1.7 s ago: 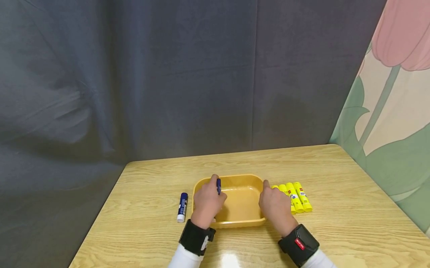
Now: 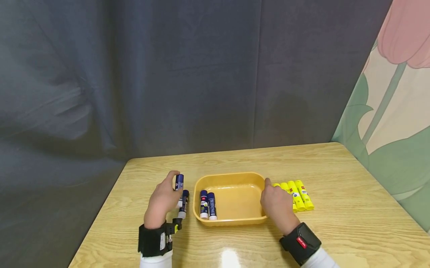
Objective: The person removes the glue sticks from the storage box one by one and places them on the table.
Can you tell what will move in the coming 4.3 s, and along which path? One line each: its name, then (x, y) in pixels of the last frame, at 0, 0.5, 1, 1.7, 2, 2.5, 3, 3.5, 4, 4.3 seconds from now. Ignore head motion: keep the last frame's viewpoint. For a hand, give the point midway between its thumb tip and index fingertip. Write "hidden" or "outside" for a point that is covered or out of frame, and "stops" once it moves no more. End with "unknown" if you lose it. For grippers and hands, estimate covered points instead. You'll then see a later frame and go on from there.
blue and white glue stick: (179, 187) (169, 191) (169, 197) (171, 200) (174, 201) (176, 202) stops
left hand: (186, 179) (175, 182) (174, 188) (176, 191) (179, 192) (182, 192) (181, 190) (181, 190) (181, 191) (180, 188)

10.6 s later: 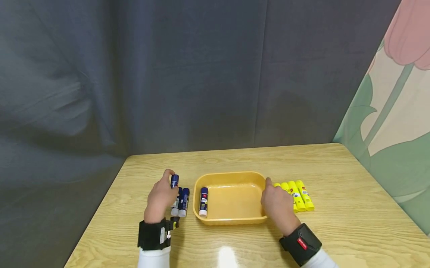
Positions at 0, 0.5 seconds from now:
blue and white glue stick: (174, 186) (166, 190)
left hand: (181, 179) (172, 181)

